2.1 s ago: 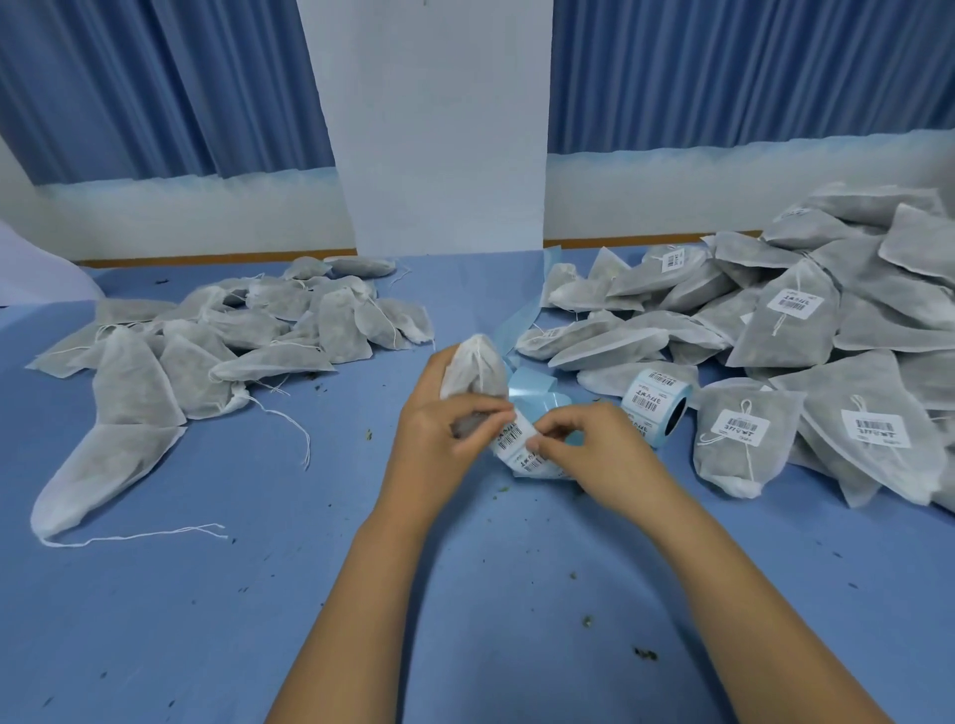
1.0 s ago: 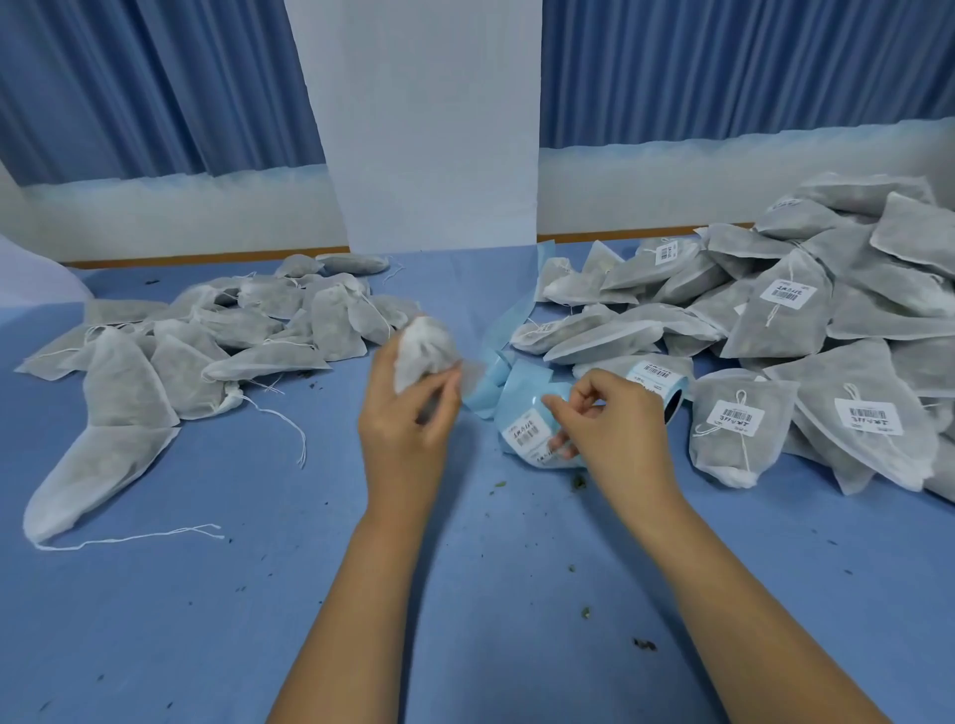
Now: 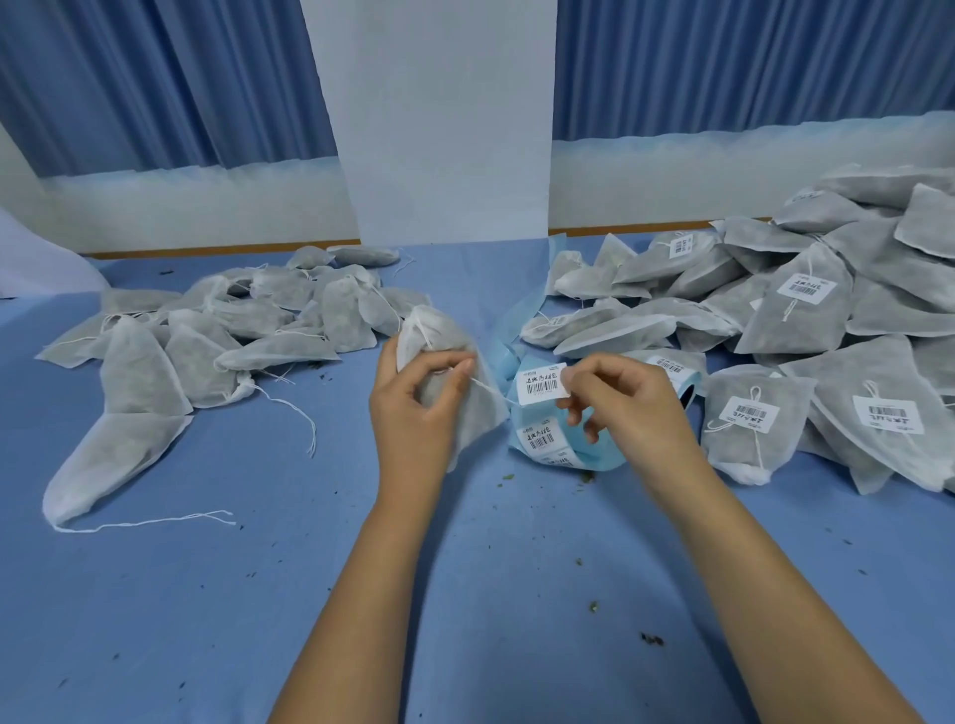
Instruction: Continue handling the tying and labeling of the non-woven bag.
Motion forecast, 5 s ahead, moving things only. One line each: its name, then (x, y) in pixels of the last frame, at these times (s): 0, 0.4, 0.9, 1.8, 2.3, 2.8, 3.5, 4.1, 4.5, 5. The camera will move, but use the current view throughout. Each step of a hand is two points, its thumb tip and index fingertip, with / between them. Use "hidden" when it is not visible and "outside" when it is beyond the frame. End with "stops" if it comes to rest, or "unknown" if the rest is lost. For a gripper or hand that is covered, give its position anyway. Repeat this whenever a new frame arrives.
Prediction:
white non-woven drawstring bag: (451, 381) (462, 383) (490, 391) (517, 368) (599, 327) (662, 257) stops
white non-woven drawstring bag: (207, 367) (207, 367) (207, 367) (207, 367) (207, 367) (207, 367) (179, 363) (323, 441) (403, 450) (442, 466)
white barcode sticker: (542, 384) (549, 367) (506, 389) (529, 368) (604, 321) (660, 246) stops
left hand: (463, 364)/(470, 356) (481, 376)/(478, 340) (520, 405)/(520, 349) (516, 347)/(470, 291) (621, 306)/(573, 293) (558, 336)/(572, 327) (324, 418)/(333, 424) (476, 398)/(472, 410) (441, 374)/(464, 376) (495, 418)/(501, 419)
right hand: (563, 374)/(563, 397) (558, 368)/(568, 386) (519, 392)/(529, 402) (540, 356)/(542, 363) (631, 347)/(624, 368) (576, 356)/(563, 356) (443, 419)/(431, 408) (523, 366)/(513, 374) (531, 374)/(519, 383) (507, 379)/(506, 393)

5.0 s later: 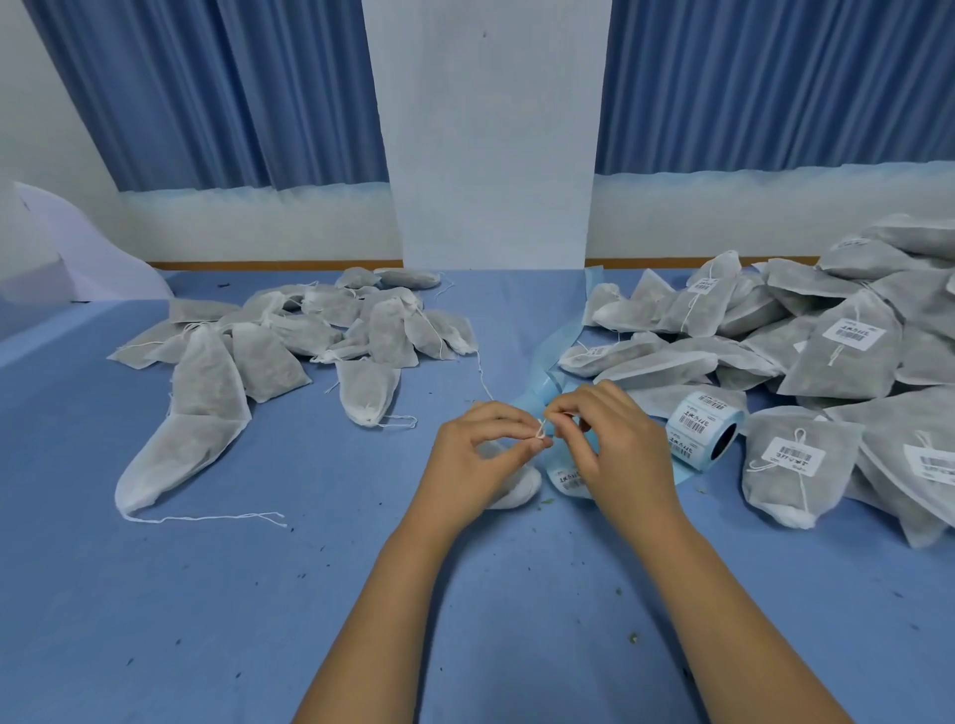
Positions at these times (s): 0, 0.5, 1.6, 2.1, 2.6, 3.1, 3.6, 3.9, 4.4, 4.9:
white non-woven drawstring bag: (512, 482) (508, 489) (505, 490) (509, 500) (505, 505) (502, 502) (495, 450) (492, 427) (508, 405) (490, 415)
left hand: (540, 442)/(546, 443) (522, 416)/(528, 426) (520, 424)/(531, 427) (529, 429)/(544, 440) (524, 422)/(538, 448) (525, 446)/(525, 449) (454, 421)/(451, 367) (459, 399)/(425, 345) (448, 376)/(398, 359) (496, 398)/(437, 387)
right hand: (557, 406)/(553, 419) (550, 422)/(551, 426) (522, 430)/(536, 435) (549, 418)/(549, 429) (535, 421)/(542, 431) (590, 396)/(583, 403) (573, 390)/(569, 395) (541, 414)/(538, 419) (552, 405)/(549, 407) (527, 423)/(525, 423)

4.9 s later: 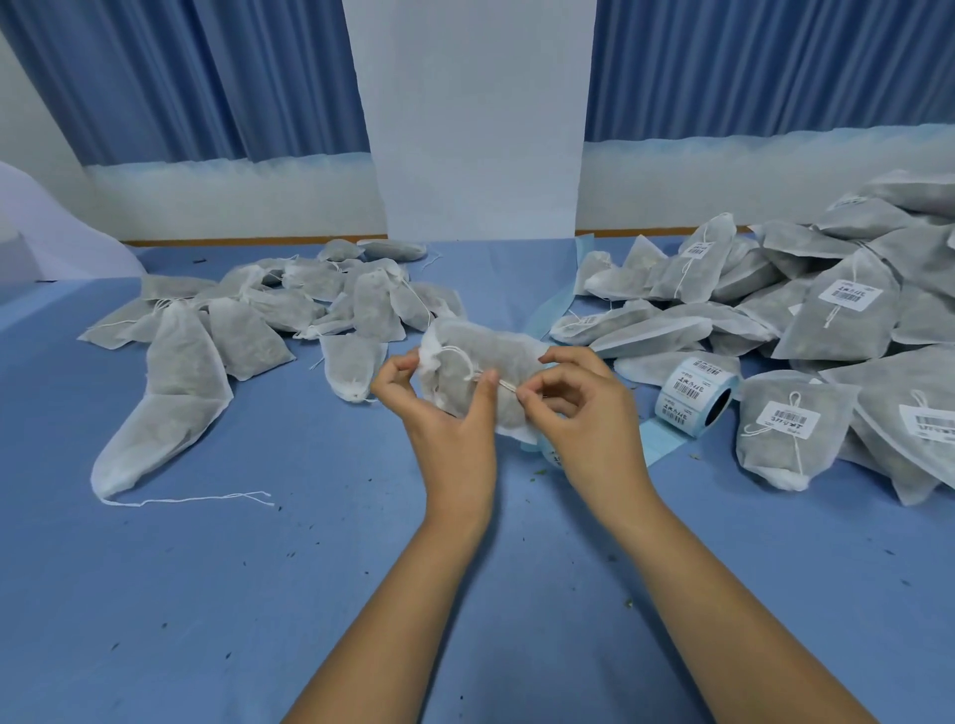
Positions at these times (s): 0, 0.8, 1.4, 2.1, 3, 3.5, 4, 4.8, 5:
white non-woven drawstring bag: (480, 379) (449, 371) (525, 371) (510, 373) (488, 363) (457, 365) (502, 394) (513, 398) (511, 383)
white barcode sticker: hidden (567, 456) (562, 420) (554, 421) (567, 396) (573, 383) (510, 407) (520, 406) (519, 392)
left hand: (487, 367)/(424, 357) (461, 365)/(467, 341) (536, 406)/(552, 395) (521, 396)/(524, 390) (516, 386)/(511, 374) (472, 363)/(483, 345) (532, 410)/(519, 340) (512, 387)/(522, 340) (515, 359)/(507, 303)
right hand: (519, 393)/(517, 392) (545, 421)/(567, 398) (559, 386)/(558, 396) (549, 410)/(565, 396) (563, 369)/(546, 406) (591, 375)/(598, 393) (520, 401)/(525, 419) (515, 399)/(575, 413) (521, 373)/(536, 369)

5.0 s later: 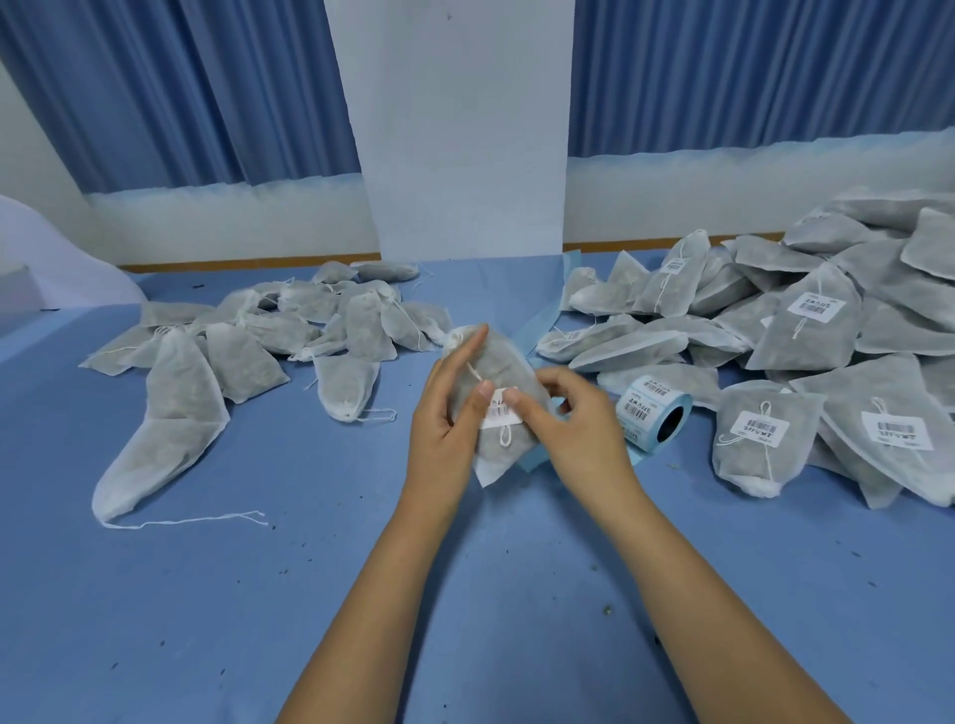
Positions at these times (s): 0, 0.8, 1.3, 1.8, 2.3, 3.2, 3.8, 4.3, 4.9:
white non-woven drawstring bag: (494, 400) (706, 324) (722, 324) stops
white non-woven drawstring bag: (345, 385) (345, 385) (345, 385) (364, 386) (475, 404) (499, 450) (484, 457) (493, 452) (496, 457)
white barcode sticker: (501, 409) (698, 317) (711, 317) stops
left hand: (492, 379)/(483, 327) (691, 328)/(629, 306) (483, 351)/(475, 325) (407, 403)/(416, 405) (505, 386)/(516, 397) (509, 379)/(518, 389) (533, 423)/(532, 428) (510, 385)/(518, 391) (515, 391)/(520, 409)
right hand: (500, 392)/(515, 388) (730, 333)/(721, 349) (591, 381)/(600, 378) (486, 439)/(477, 439) (512, 406)/(513, 404) (563, 369)/(560, 365) (543, 377)/(541, 381) (515, 403)/(517, 410) (518, 401)/(533, 408)

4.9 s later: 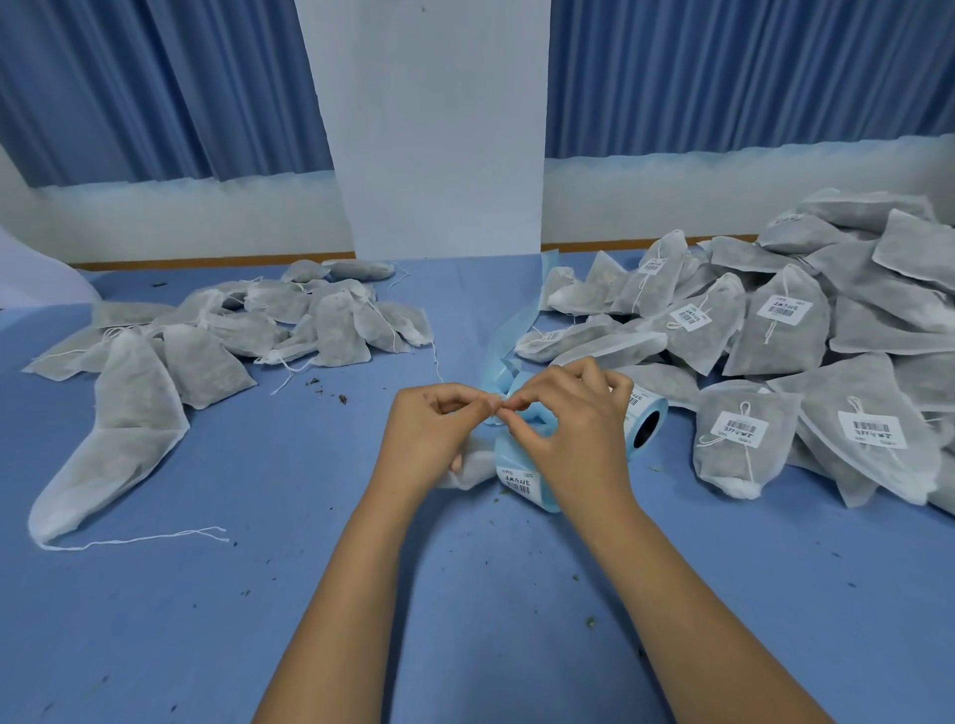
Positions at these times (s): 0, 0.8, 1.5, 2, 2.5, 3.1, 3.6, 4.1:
white non-woven drawstring bag: (473, 464) (467, 480) (438, 443) (427, 391) (460, 381) (467, 414) (466, 395) (474, 437)
left hand: (493, 394)/(498, 413) (482, 413)/(527, 375) (412, 393)/(387, 380) (391, 388)/(377, 323) (386, 356)/(359, 327) (419, 367)/(448, 353) (356, 351)/(363, 335) (445, 366)/(455, 356)
right hand: (496, 405)/(512, 411) (541, 382)/(538, 390) (549, 363)/(544, 366) (482, 407)/(480, 416) (521, 393)/(515, 398) (514, 433)/(479, 390) (531, 414)/(509, 371) (482, 422)/(489, 399)

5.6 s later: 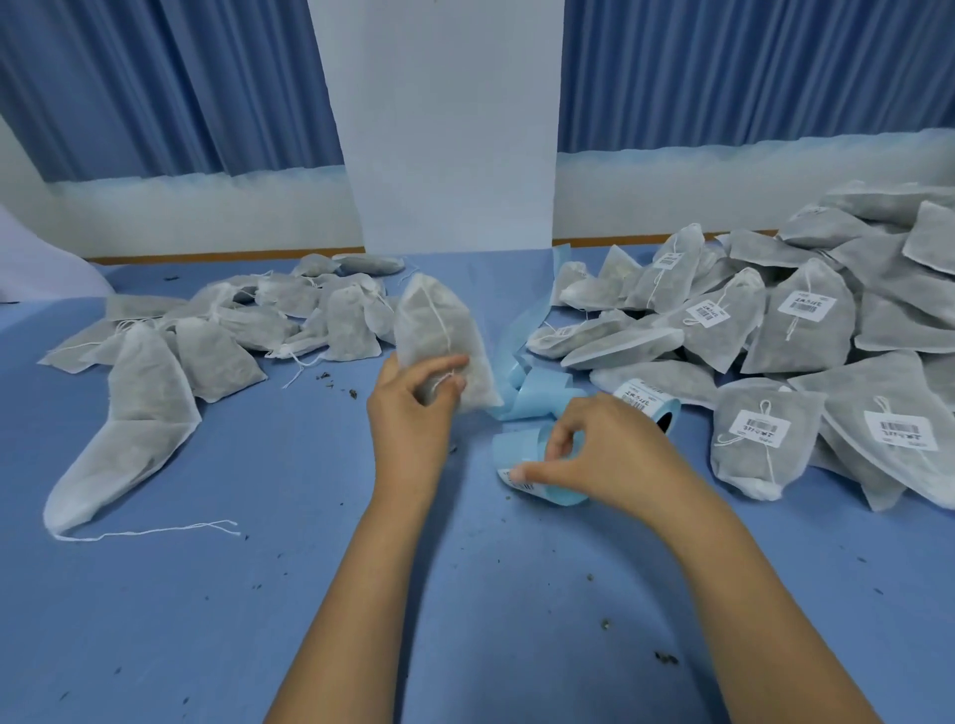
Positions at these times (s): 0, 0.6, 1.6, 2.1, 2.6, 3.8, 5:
white non-woven drawstring bag: (443, 343) (506, 346) (498, 348) (458, 334) (483, 346) (514, 374) (897, 303)
barcode label roll with blue backing strip: (646, 408) (663, 405) (665, 399) (662, 401) stops
white barcode sticker: (522, 481) (537, 398) (532, 403) (537, 402) (549, 397) (527, 386) (888, 307)
left hand: (457, 378)/(469, 356) (532, 408)/(528, 374) (508, 391)/(516, 378) (474, 371)/(478, 364) (523, 390)/(509, 362) (516, 386)/(522, 346) (791, 370)/(743, 289)
right hand: (507, 471)/(559, 466) (545, 376)/(535, 381) (541, 397)/(548, 389) (536, 383)/(539, 415) (558, 383)/(557, 404) (521, 383)/(544, 404) (809, 344)/(790, 352)

